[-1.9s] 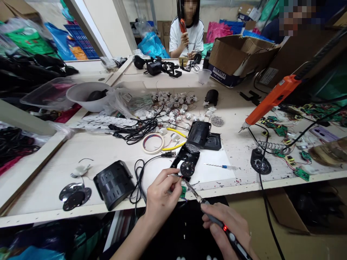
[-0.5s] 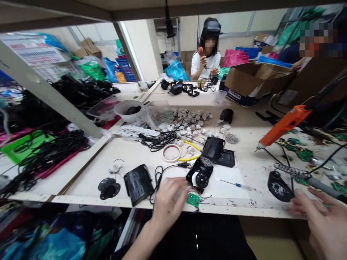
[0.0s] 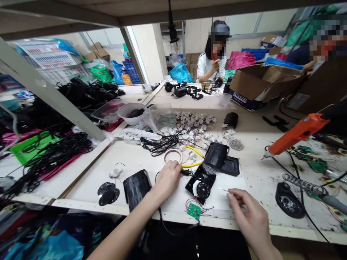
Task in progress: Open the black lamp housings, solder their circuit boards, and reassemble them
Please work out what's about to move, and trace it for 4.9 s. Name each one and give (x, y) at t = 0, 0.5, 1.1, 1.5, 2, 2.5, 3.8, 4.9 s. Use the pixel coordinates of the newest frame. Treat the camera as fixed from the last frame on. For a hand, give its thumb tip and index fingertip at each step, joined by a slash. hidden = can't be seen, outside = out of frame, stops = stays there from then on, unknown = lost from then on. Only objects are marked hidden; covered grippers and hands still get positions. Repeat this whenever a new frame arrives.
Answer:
motor assembly with black disc: (203, 190) (203, 190) (201, 175) (201, 170) (203, 171) (201, 172) (200, 175) (199, 174)
black power cord with plug: (184, 173) (179, 166) stops
left hand: (180, 172)/(182, 173) (175, 173)/(177, 168) (189, 192)/(193, 178) (190, 190)/(192, 180) (189, 189)/(192, 186) (189, 190)/(192, 186) (201, 194)/(191, 173) (200, 190)/(189, 170)
right hand: (231, 195)/(230, 194) (220, 194)/(212, 185) (208, 187)/(209, 176) (208, 183)/(203, 182) (206, 187)/(200, 187) (210, 190)/(203, 187) (206, 175)/(211, 180) (206, 175)/(209, 179)

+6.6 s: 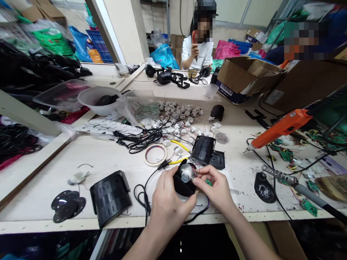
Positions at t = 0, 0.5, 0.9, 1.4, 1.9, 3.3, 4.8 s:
small green circuit board: (208, 182) (208, 182) (204, 186) (200, 194) (185, 196) (188, 194) (187, 193)
motor assembly with black disc: (187, 173) (185, 174) (183, 176) (188, 179) (186, 180) (188, 179) (183, 177)
left hand: (190, 188)/(179, 169) (186, 189)/(174, 171) (187, 195)/(172, 180) (186, 198)/(177, 185) (178, 197)/(177, 187) (179, 197)/(186, 192) (182, 198)/(187, 198)
right hand: (194, 176)/(196, 175) (193, 176)/(195, 180) (198, 190)/(197, 175) (202, 201)/(197, 192) (192, 195)/(184, 195) (205, 193)/(199, 197) (201, 201)/(191, 199)

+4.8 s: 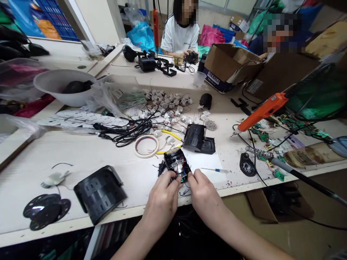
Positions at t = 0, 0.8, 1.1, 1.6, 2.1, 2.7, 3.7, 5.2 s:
small green circuit board: (182, 178) (179, 177) (177, 178) (176, 177) (175, 177) (175, 177) hidden (175, 177)
left hand: (178, 183)/(182, 182) (170, 182)/(176, 177) (165, 183)/(174, 175) (167, 183)/(176, 176) (168, 182)/(166, 170) (168, 179)/(168, 172) (170, 178)/(170, 170) (171, 180)/(167, 165)
right hand: (196, 183)/(186, 183) (203, 152)/(201, 147) (190, 145)/(191, 129) (183, 175)/(171, 174) (190, 150)/(191, 128) (191, 150)/(191, 128) (178, 174)/(176, 179) (188, 151)/(194, 134)

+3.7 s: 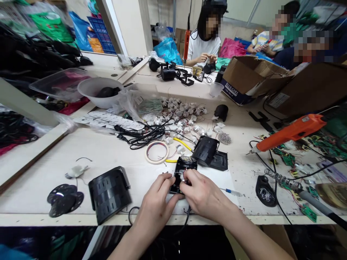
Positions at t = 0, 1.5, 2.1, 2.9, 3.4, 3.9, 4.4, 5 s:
black lamp housing base: (184, 174) (184, 177) (183, 178) (185, 180) (184, 180) (180, 181) (179, 180) (182, 179)
black curved housing cover: (205, 150) (202, 150) (210, 174) (203, 174) (203, 173) (186, 176) stops
left hand: (177, 191)/(177, 182) (177, 193)/(175, 175) (177, 195)/(175, 174) (181, 196)/(179, 173) (181, 195)/(179, 174) (177, 196)/(179, 174) (180, 193)/(177, 171) (179, 193)/(175, 170)
right hand: (185, 188)/(182, 192) (198, 164)/(206, 146) (215, 195)/(221, 158) (203, 194)/(214, 164) (206, 193)/(212, 163) (194, 195)/(189, 167) (195, 194)/(187, 166) (195, 205)/(188, 165)

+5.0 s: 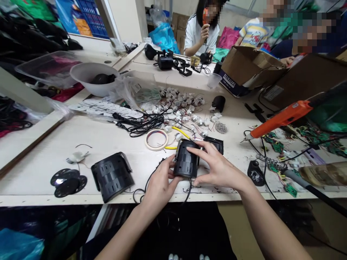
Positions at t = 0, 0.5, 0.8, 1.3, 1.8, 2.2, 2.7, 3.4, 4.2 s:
black lamp housing base: (181, 163) (181, 162) (183, 162) (183, 161) (175, 164) (176, 166) (181, 172) (184, 177) (185, 177)
black curved housing cover: (187, 159) (188, 159) (187, 157) (185, 157) (177, 163) (178, 165) (180, 170) (182, 175) (182, 174)
orange electric screwdriver: (280, 120) (280, 120) (280, 120) (280, 120) (280, 120) (280, 120) (280, 120) (280, 120) (265, 131)
left hand: (178, 175)/(175, 155) (180, 175)/(175, 155) (188, 169)/(171, 146) (188, 161)/(168, 144) (179, 157)/(172, 152) (185, 154)/(176, 154) (190, 160)/(180, 150) (171, 164)/(165, 149) (179, 187)/(179, 167)
right hand: (193, 184)/(187, 149) (193, 177)/(187, 151) (193, 177)/(187, 151) (193, 172)/(198, 144) (174, 179)/(176, 169) (176, 177)/(176, 173) (199, 172)/(198, 177) (258, 142)/(275, 135) (235, 138)/(247, 117)

